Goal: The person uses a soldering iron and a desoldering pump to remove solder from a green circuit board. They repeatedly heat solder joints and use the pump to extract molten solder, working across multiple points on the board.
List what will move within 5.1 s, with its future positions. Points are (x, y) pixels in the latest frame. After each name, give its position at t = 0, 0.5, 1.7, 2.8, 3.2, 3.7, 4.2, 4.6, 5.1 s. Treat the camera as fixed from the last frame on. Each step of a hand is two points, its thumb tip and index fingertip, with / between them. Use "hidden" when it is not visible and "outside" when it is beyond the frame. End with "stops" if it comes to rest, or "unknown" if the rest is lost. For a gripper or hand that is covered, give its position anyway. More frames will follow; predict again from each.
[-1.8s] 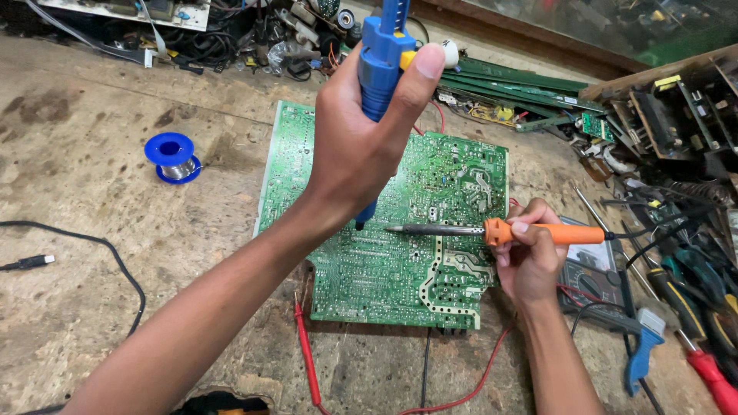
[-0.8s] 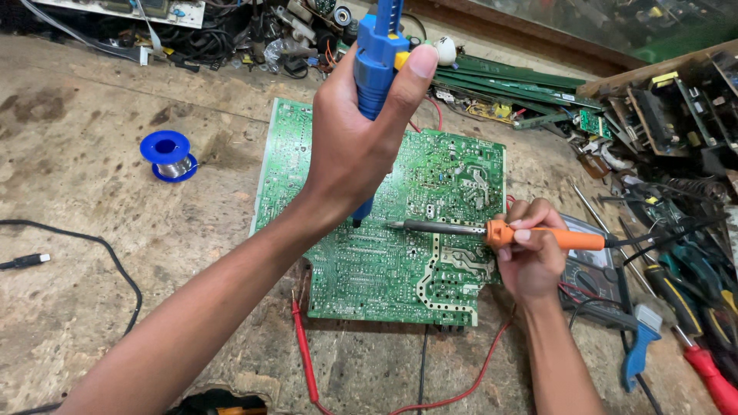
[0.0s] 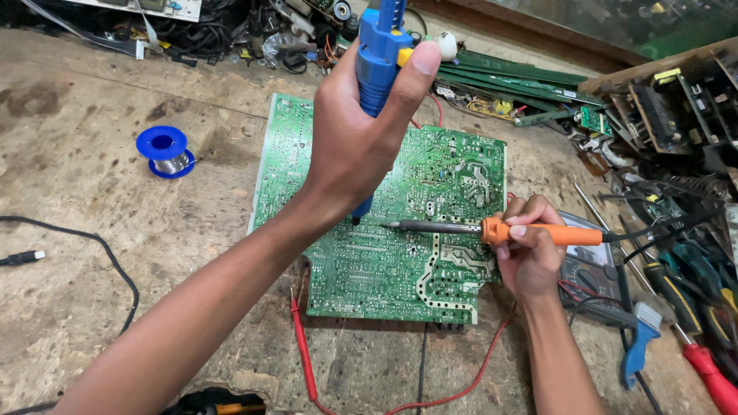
blue desoldering pump: (376, 73) (377, 77) (375, 84) (350, 252) (353, 254) (354, 289) (346, 305) (273, 155) outside
orange-handled soldering iron: (495, 231) (494, 229) (513, 222) (523, 190) (518, 193) (464, 218) (458, 234) (551, 191) (507, 203)
left hand: (427, 56)/(410, 86) (424, 70)/(408, 92) (432, 82)/(407, 84) (338, 244)/(345, 242) (339, 240)/(342, 246) (344, 265)/(353, 274) (377, 276)/(369, 301) (328, 157)/(287, 163) unknown
right hand: (513, 230)/(520, 231) (514, 227)/(521, 229) (532, 220)/(539, 225) (577, 199)/(540, 205) (567, 203)/(534, 210) (495, 238)/(476, 251) (488, 264)/(469, 277) (587, 207)/(563, 205) (533, 206)/(529, 205)

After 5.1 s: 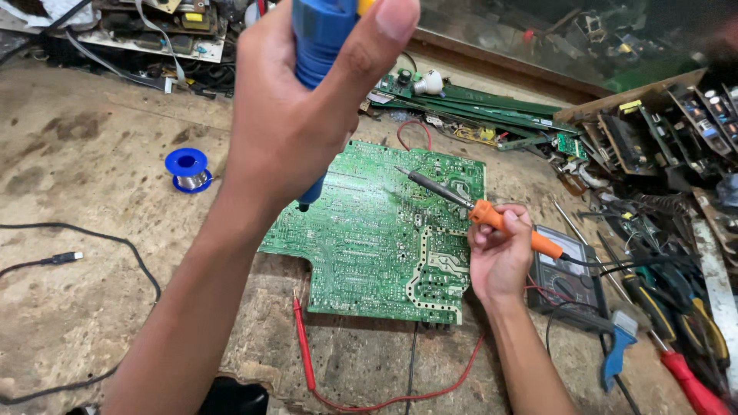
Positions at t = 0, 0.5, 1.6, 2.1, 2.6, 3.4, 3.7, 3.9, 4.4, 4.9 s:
blue desoldering pump: (323, 29) (296, 53) (378, 73) (383, 102) (271, 157) (269, 156) (278, 160) (285, 162) (284, 158) (314, 158)
orange-handled soldering iron: (484, 214) (479, 216) (494, 196) (480, 204) (472, 222) (470, 239) stops
left hand: (395, 15)/(343, 74) (350, 18)/(329, 79) (420, 69)/(405, 97) (424, 105)/(406, 114) (267, 161)/(297, 158) (273, 153)/(298, 161) (280, 157)/(306, 162) (287, 159)/(310, 164) (285, 157)/(309, 161) (326, 153)/(342, 176)
right hand: (506, 216)/(503, 216) (499, 217)/(506, 223) (527, 191)/(506, 199) (497, 205)/(500, 206) (479, 230)/(489, 226) (486, 234)/(495, 238) stops

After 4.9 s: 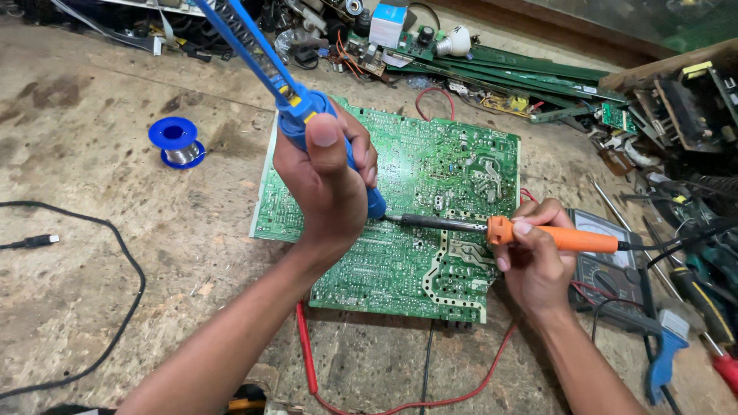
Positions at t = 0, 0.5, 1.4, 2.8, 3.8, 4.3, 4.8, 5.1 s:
blue desoldering pump: (309, 124) (272, 87) (240, 137) (360, 273) (357, 334) (343, 189) (78, 131) (162, 129)
orange-handled soldering iron: (500, 231) (511, 226) (515, 221) (585, 230) (514, 260) (611, 227) (497, 245) (483, 269)
left hand: (322, 116)/(348, 149) (294, 88)/(316, 100) (243, 136)/(280, 133) (356, 240)/(370, 252) (407, 322)/(397, 343) (382, 201)/(347, 192) (89, 162)/(153, 114) (113, 123)/(209, 133)
right hand: (520, 225)/(532, 232) (535, 222)/(542, 227) (542, 215)/(543, 222) (637, 270)/(596, 264) (535, 305)/(517, 302) (631, 264)/(638, 243) (517, 260)/(527, 256) (511, 277)/(513, 274)

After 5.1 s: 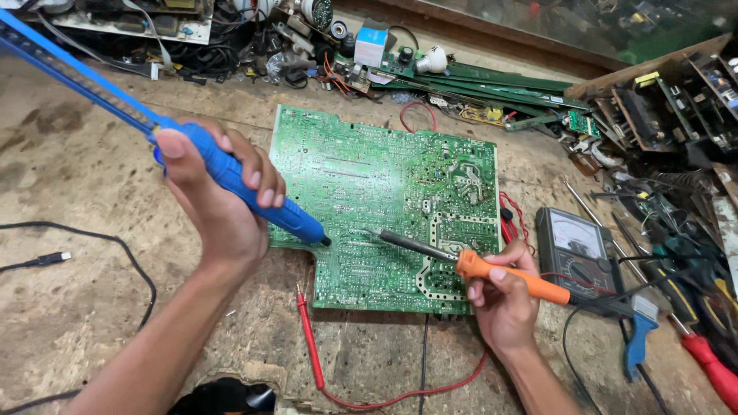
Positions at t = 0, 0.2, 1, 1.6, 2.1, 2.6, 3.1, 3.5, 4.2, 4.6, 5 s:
blue desoldering pump: (194, 148) (210, 161) (259, 149) (249, 158) (263, 162) (230, 149) (105, 84) (190, 121) (341, 162) (363, 157) (502, 133)
orange-handled soldering iron: (470, 264) (472, 269) (475, 264) (476, 269) (476, 268) (480, 265) (509, 257) (505, 258) (490, 265) (502, 259) (618, 247)
left hand: (161, 143)/(228, 150) (172, 157)/(244, 162) (231, 139)/(282, 156) (231, 152)/(276, 162) (257, 155)/(293, 169) (218, 137)/(265, 151) (137, 74)/(119, 88) (204, 129)/(178, 120) (365, 175)/(343, 161) (384, 172)/(361, 156) (517, 148)/(497, 130)
right hand: (496, 269)/(498, 267) (497, 274)/(500, 271) (501, 271)/(501, 268) (504, 273)/(504, 270) (502, 274)/(506, 270) (506, 268)/(504, 266) (543, 265)/(536, 262) (537, 265)/(531, 262) (519, 272)/(515, 267) (536, 272)/(531, 266) (657, 262)/(650, 262)

